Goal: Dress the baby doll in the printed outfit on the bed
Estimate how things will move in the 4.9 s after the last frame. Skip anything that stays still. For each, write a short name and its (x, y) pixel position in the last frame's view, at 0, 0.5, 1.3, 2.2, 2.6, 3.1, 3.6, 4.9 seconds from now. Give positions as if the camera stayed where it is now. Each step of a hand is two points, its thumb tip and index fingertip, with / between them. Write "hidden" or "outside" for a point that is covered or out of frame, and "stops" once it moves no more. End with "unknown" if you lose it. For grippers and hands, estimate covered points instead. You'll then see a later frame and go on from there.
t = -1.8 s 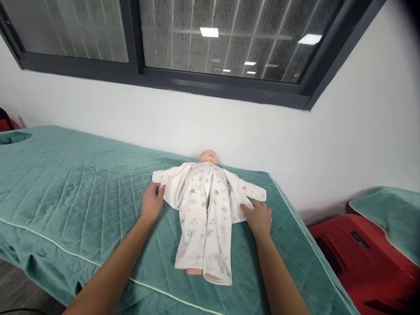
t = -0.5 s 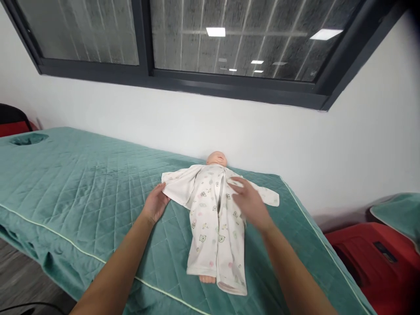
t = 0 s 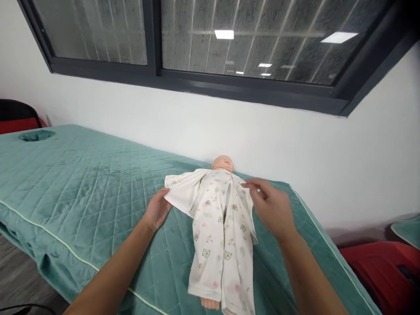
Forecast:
white printed baby shirt: (217, 188) (219, 189) (224, 195) (227, 200) (224, 199) stops
left hand: (170, 189)/(173, 188) (179, 191)/(179, 192) (225, 171)/(227, 174) (222, 172)/(221, 174) (224, 169)/(224, 171) (224, 171)/(226, 171) (222, 171)/(224, 172) (222, 173)/(228, 172)
right hand: (248, 187)/(242, 182) (232, 179)/(235, 178) (231, 178)/(235, 179) (232, 173)/(232, 176) (232, 170)/(229, 172) (229, 171)/(226, 169) (226, 174)/(226, 171) (224, 177)/(223, 172)

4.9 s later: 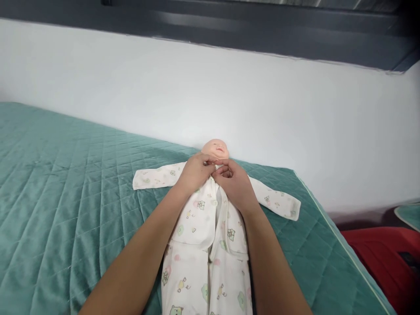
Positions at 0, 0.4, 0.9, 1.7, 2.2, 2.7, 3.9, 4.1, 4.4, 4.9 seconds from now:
left hand: (213, 166)/(221, 163) (212, 165)/(222, 164) (218, 164)/(221, 164) (215, 163)/(218, 165) (200, 175)/(207, 171) (214, 180)/(218, 179) (218, 178)/(216, 181) stops
right hand: (215, 172)/(214, 164) (226, 170)/(219, 166) (226, 169)/(217, 166) (219, 184)/(215, 170) (220, 195)/(222, 178) (218, 188)/(224, 188) (219, 181)/(219, 179) (217, 183)/(218, 180) (215, 185)/(219, 180) (213, 189)/(215, 175)

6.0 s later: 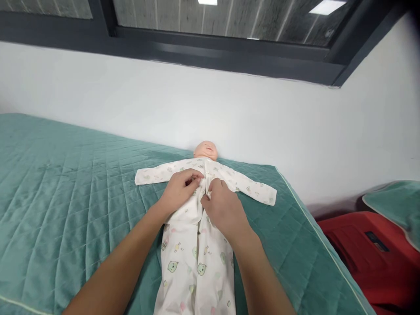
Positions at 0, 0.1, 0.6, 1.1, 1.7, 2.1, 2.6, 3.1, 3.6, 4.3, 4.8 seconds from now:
left hand: (199, 180)/(204, 179) (199, 180)/(204, 180) (204, 191)/(207, 189) (203, 188)/(202, 190) (207, 188)/(205, 190) (207, 189)/(205, 191) (207, 190)/(206, 191) (207, 189)/(205, 190) (208, 192)/(205, 193) (198, 195)/(204, 188) (200, 192)/(203, 186)
right hand: (209, 194)/(210, 193) (208, 197)/(210, 192) (209, 187)/(212, 192) (211, 179)/(222, 194) (208, 178)/(212, 195) (208, 179)/(212, 196) (207, 180)/(210, 195) (206, 181)/(209, 195) (208, 181)/(209, 188) stops

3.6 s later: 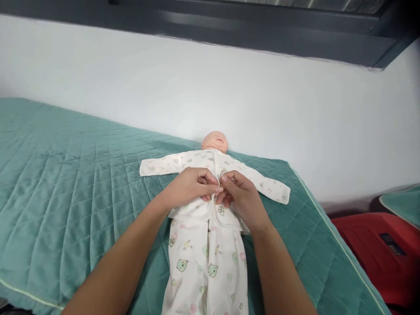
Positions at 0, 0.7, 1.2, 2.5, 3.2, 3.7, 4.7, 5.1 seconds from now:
left hand: (222, 188)/(217, 189) (210, 191)/(216, 184) (212, 188)/(216, 181) (182, 161)/(188, 154) (145, 176)/(146, 161) (135, 165)/(139, 154) (145, 191)/(138, 169) (172, 220)/(172, 210)
right hand: (221, 176)/(222, 183) (221, 176)/(221, 184) (221, 177)/(220, 184) (241, 172)/(240, 165) (277, 195)/(283, 187) (278, 196)/(280, 187) (260, 219)/(264, 200) (243, 231)/(239, 226)

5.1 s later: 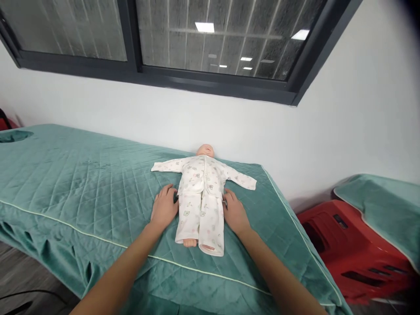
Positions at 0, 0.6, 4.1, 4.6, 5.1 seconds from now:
white baby garment with teal print: hidden hidden (265, 203) (270, 216) (270, 216)
left hand: (179, 198)/(178, 193) (171, 243)/(176, 237) (149, 293)/(153, 298) (168, 213)/(170, 212) (204, 155)/(207, 153)
right hand: (224, 202)/(222, 200) (223, 251)/(223, 235) (268, 208)/(277, 193) (255, 191)/(257, 172) (210, 163)/(213, 156)

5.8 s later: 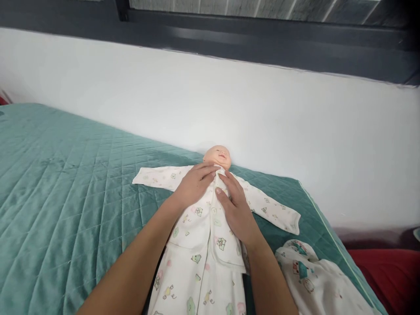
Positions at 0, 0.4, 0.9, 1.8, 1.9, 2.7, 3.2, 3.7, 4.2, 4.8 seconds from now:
white printed baby shirt: (211, 213) (210, 212) (210, 209) (210, 209) (209, 208) (211, 210) (210, 211) (211, 211) (211, 210) (212, 199)
left hand: (215, 172)/(224, 168) (215, 173)/(223, 169) (214, 173)/(224, 170) (215, 187)/(220, 186) (216, 188)/(220, 185) (222, 189)/(215, 195) (217, 208)/(217, 211) (214, 215)/(215, 212) (215, 215)/(215, 211) (182, 165)/(182, 169)
right hand: (217, 188)/(218, 174) (214, 186)/(215, 174) (210, 185)/(213, 173) (217, 199)/(220, 186) (219, 200)/(220, 187) (220, 199)/(222, 188) (217, 212)/(222, 185) (216, 210)/(218, 189) (217, 208)/(217, 208) (262, 192)/(249, 193)

